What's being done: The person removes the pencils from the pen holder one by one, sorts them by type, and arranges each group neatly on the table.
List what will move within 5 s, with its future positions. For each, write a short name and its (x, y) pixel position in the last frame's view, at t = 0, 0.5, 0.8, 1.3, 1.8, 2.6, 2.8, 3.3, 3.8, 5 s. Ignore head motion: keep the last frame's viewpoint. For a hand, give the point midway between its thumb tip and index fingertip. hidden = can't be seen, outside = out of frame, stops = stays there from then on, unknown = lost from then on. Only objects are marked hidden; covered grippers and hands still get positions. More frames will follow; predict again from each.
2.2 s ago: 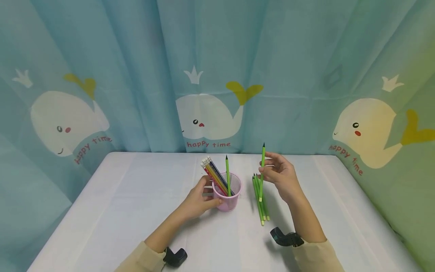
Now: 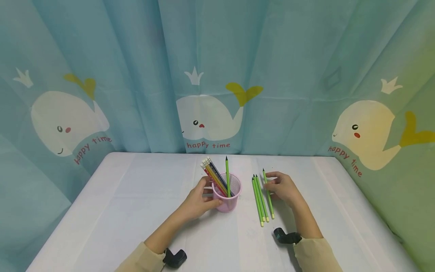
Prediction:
green pencil: (228, 178) (228, 178) (228, 178) (228, 178) (228, 178) (228, 179) (229, 179) (231, 178) (238, 172) (251, 172)
right hand: (265, 181) (263, 183) (263, 183) (261, 178) (245, 173) (228, 176) (229, 175) (236, 171) (244, 165) (253, 162)

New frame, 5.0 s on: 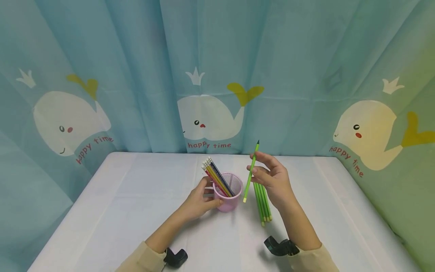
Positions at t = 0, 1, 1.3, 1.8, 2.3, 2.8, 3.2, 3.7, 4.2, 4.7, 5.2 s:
green pencil: (251, 172) (260, 172) (263, 174) (272, 181) (274, 188) (272, 194) (272, 195) (269, 195) (270, 207) stops
right hand: (254, 162) (262, 161) (265, 163) (272, 169) (272, 177) (271, 183) (269, 184) (268, 184) (265, 179) (248, 177) (235, 187)

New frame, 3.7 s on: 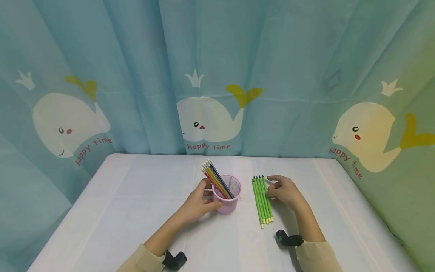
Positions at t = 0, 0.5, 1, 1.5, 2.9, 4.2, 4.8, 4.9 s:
green pencil: (267, 198) (270, 215) stops
red striped pencil: (215, 183) (215, 183) (215, 183) (215, 183) (215, 184) (196, 169) (188, 167) (187, 168)
left hand: (219, 193) (219, 193) (219, 193) (219, 193) (211, 179) (190, 162) (182, 158) (182, 158)
right hand: (268, 186) (264, 180) (248, 179) (235, 188) (232, 192) stops

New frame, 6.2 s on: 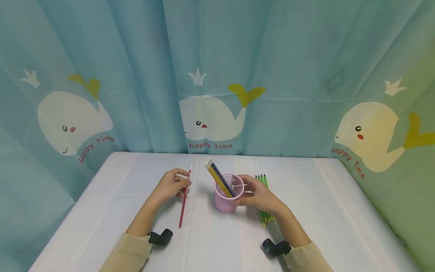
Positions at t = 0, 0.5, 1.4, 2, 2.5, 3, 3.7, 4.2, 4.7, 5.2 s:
red striped pencil: (186, 196) (209, 205) stops
yellow striped pencil: (219, 181) (219, 181) (219, 181) (219, 182) (213, 178) (205, 171) (182, 172) (185, 174) (186, 176) (189, 185)
left hand: (189, 179) (190, 186) (202, 179) (212, 180) (205, 173) (194, 165) (183, 157) (187, 161) (185, 160) (188, 163)

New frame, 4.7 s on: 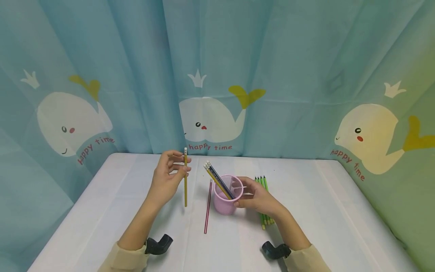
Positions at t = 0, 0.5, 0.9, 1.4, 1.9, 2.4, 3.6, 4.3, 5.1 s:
yellow striped pencil: (186, 178) (188, 186) (191, 193) (192, 198) (192, 201) (193, 203) (205, 205) stops
left hand: (184, 162) (187, 164) (191, 170) (194, 175) (194, 180) (196, 186) (201, 181) (210, 180) (207, 177)

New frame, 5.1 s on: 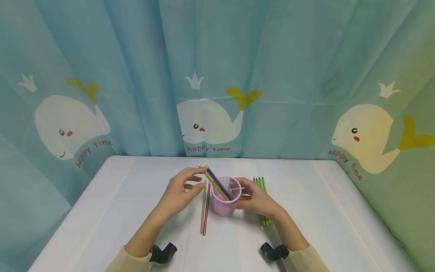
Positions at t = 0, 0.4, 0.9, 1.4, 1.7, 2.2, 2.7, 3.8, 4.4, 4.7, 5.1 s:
yellow striped pencil: (214, 184) (209, 179) (204, 175) (196, 170) (188, 173) (186, 175) (186, 179) (188, 190) (188, 194) (189, 196) (189, 199)
left hand: (205, 178) (198, 173) (193, 168) (184, 161) (184, 162) (180, 162) (185, 164) (188, 172) (189, 175) (189, 177) (190, 178)

